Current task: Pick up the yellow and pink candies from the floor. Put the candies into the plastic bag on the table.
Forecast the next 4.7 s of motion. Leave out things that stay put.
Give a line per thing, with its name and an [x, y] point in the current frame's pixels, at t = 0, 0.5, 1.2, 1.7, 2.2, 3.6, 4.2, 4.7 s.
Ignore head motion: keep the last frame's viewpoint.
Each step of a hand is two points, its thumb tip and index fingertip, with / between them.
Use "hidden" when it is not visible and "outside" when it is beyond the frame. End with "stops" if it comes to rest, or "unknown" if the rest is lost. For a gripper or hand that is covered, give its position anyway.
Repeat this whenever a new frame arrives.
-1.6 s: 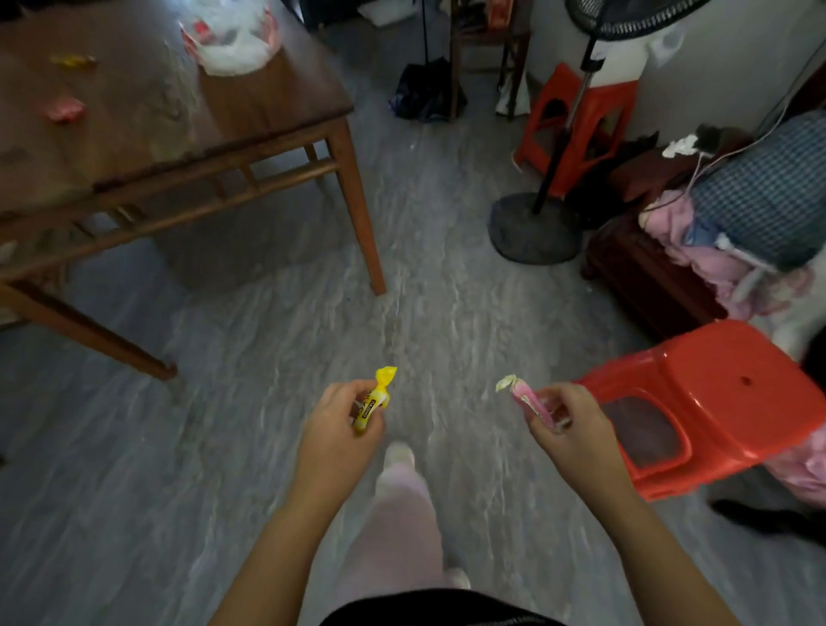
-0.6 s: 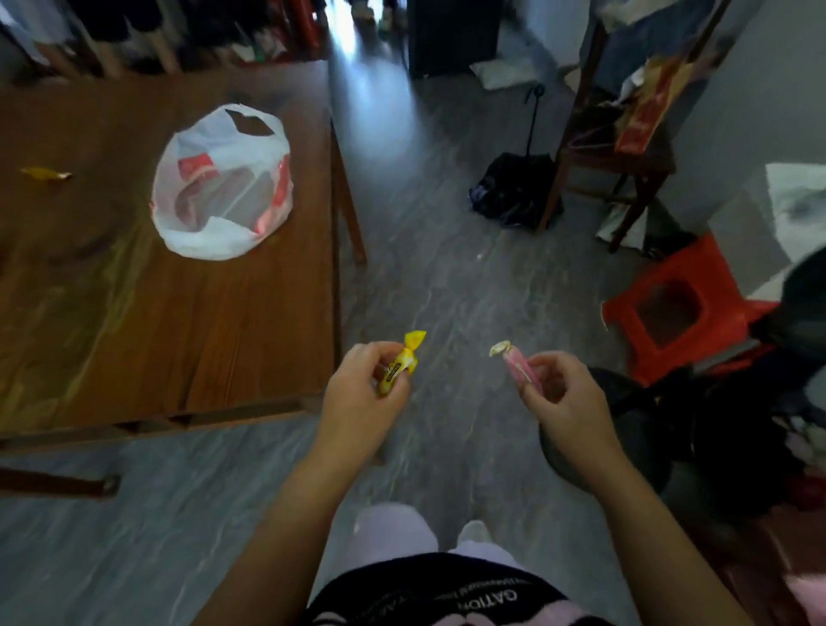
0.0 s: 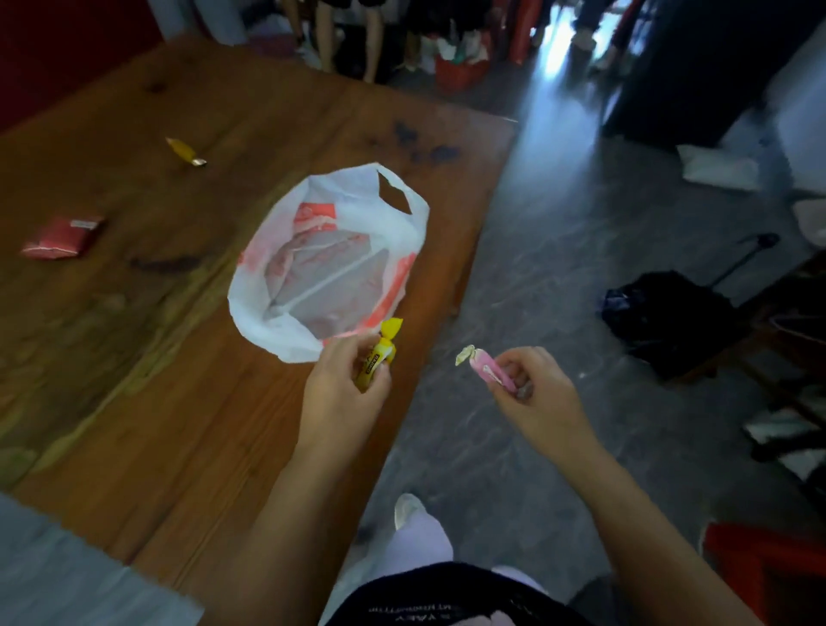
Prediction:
yellow wrapped candy: [378, 356] [291, 274] [297, 246] [315, 243] [321, 224] hidden hidden hidden
pink candy with gold ends: [489, 369] [369, 232] [330, 221] [339, 202] [347, 205] hidden hidden hidden
left hand: [381, 365]/[381, 338] [299, 300]/[287, 278] [304, 274]/[287, 265] [319, 271]/[296, 265] [266, 387]/[235, 397] unknown
right hand: [491, 384]/[494, 372] [370, 251]/[367, 237] [331, 239]/[325, 220] [354, 224]/[347, 210] [289, 282]/[267, 272] unknown

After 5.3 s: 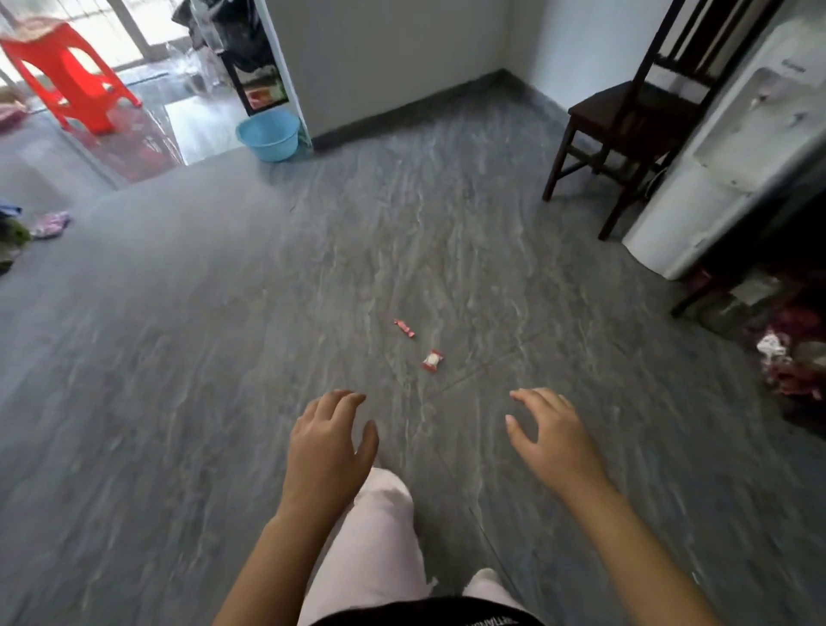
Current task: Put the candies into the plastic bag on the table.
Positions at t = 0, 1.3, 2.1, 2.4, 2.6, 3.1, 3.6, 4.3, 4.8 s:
coral-pink twist-wrapped candy: [404, 328] [404, 328] [404, 328] [404, 328] [404, 328] [406, 332] [408, 327] [382, 283] [349, 291]
white candy in red-edged clear wrapper: [432, 360] [432, 360] [432, 360] [434, 360] [431, 361] [434, 359] [441, 373] [405, 328] [357, 359]
left hand: [371, 421]/[362, 408] [397, 218]/[400, 213] [404, 315]/[405, 313] [399, 322]/[401, 321] [396, 326]/[401, 319] [401, 331]/[403, 330] [407, 327]/[410, 326] [375, 278]/[380, 280] [336, 278]/[348, 286]
right hand: [511, 418]/[514, 400] [446, 250]/[454, 249] [425, 351]/[437, 353] [426, 354]/[443, 356] [425, 357]/[439, 356] [428, 355]/[443, 352] [437, 368]/[447, 369] [399, 318]/[413, 321] [349, 345]/[369, 353]

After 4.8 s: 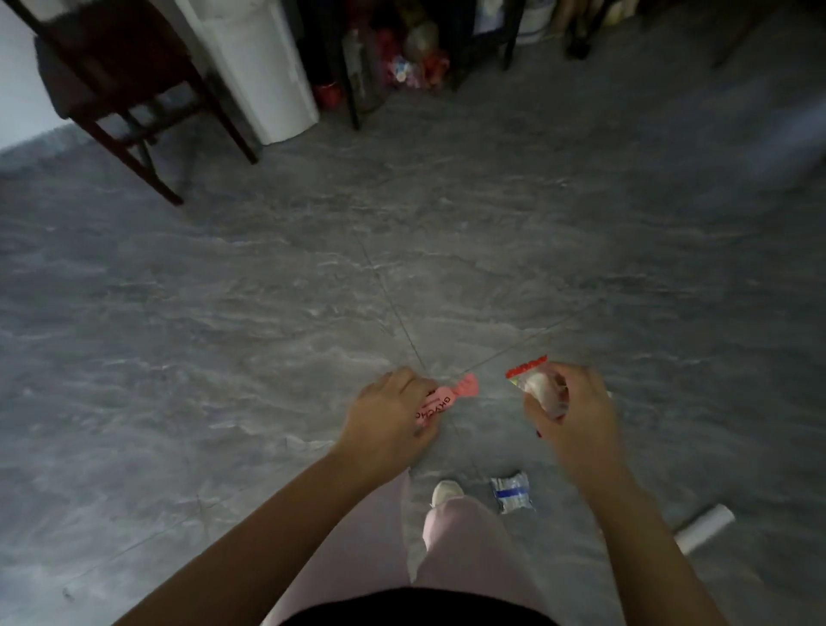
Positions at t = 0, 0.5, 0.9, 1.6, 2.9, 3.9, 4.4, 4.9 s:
coral-pink twist-wrapped candy: [440, 401] [498, 253] [788, 180] outside outside outside outside outside
white candy in red-edged clear wrapper: [539, 390] [657, 305] outside outside outside outside outside outside
left hand: [435, 416]/[432, 403] [499, 258]/[497, 254] [773, 188]/[787, 180] outside outside outside outside outside
right hand: [526, 399]/[542, 368] [618, 336]/[650, 315] outside outside outside outside outside outside

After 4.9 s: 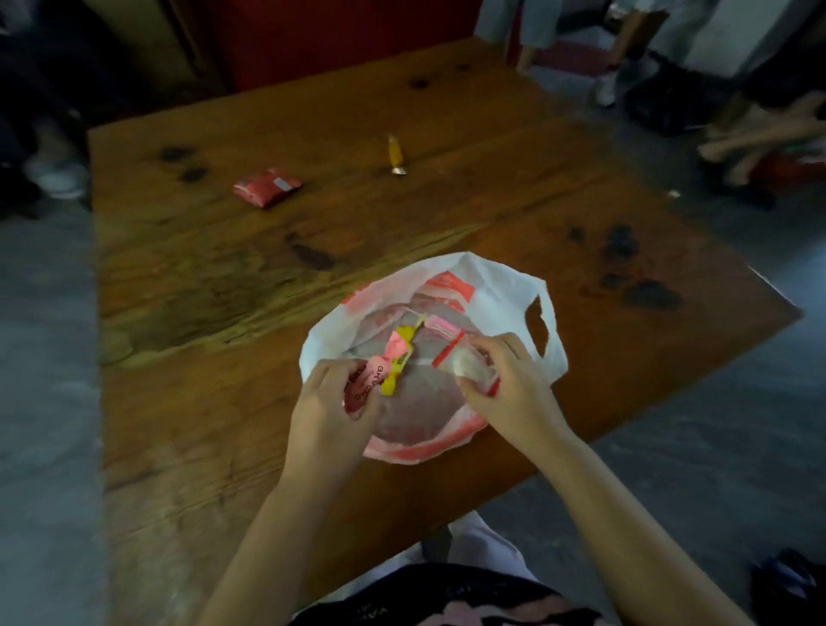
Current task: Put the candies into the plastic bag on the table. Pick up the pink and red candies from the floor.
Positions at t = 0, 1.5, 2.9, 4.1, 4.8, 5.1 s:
coral-pink twist-wrapped candy: [374, 372] [414, 408] hidden hidden hidden hidden
left hand: [376, 392]/[370, 365] [300, 532]/[275, 528] outside outside outside outside
right hand: [454, 378]/[467, 336] [387, 418]/[373, 388] outside outside outside outside

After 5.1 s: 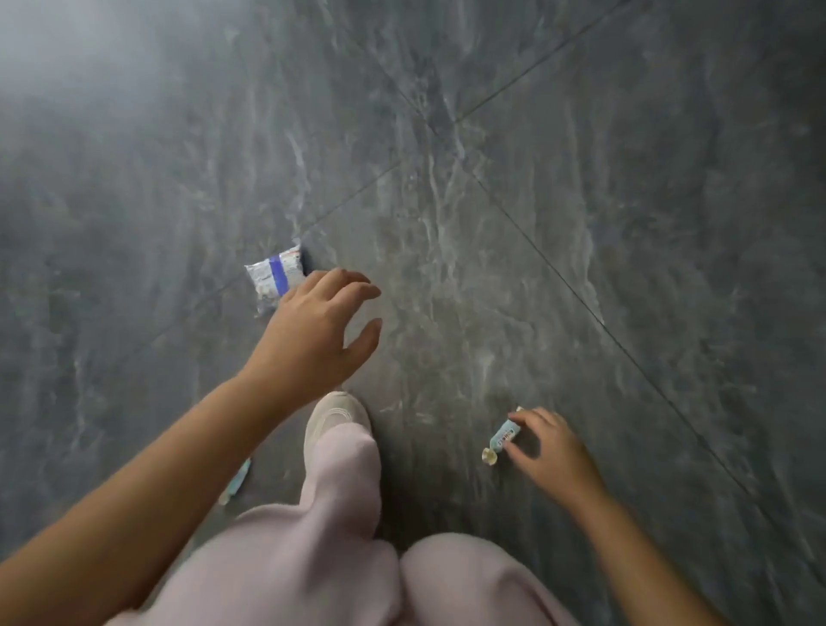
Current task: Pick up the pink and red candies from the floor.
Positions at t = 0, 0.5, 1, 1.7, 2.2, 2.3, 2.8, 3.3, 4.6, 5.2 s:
light blue candy with gold ends: [505, 435] [503, 440] [497, 439] [378, 268] [364, 274] [366, 276] [385, 293] [438, 313] hidden hidden
white snack packet with blue stripe: [277, 276] [277, 276] [277, 276] [277, 276] [300, 277] [300, 279] [298, 327] [288, 298] hidden hidden
left hand: [380, 322]/[372, 298] [394, 375]/[389, 353] [375, 370]/[369, 348] [297, 301]/[266, 279] [318, 276]/[270, 250] [313, 282]/[271, 253] [310, 333]/[271, 302] [304, 305]/[261, 252] unknown
right hand: [505, 445]/[509, 422] [504, 450]/[499, 424] [501, 451]/[497, 435] [377, 277]/[375, 264] [359, 283]/[360, 273] [361, 284]/[363, 273] [379, 302]/[378, 290] [431, 323]/[438, 306] unknown

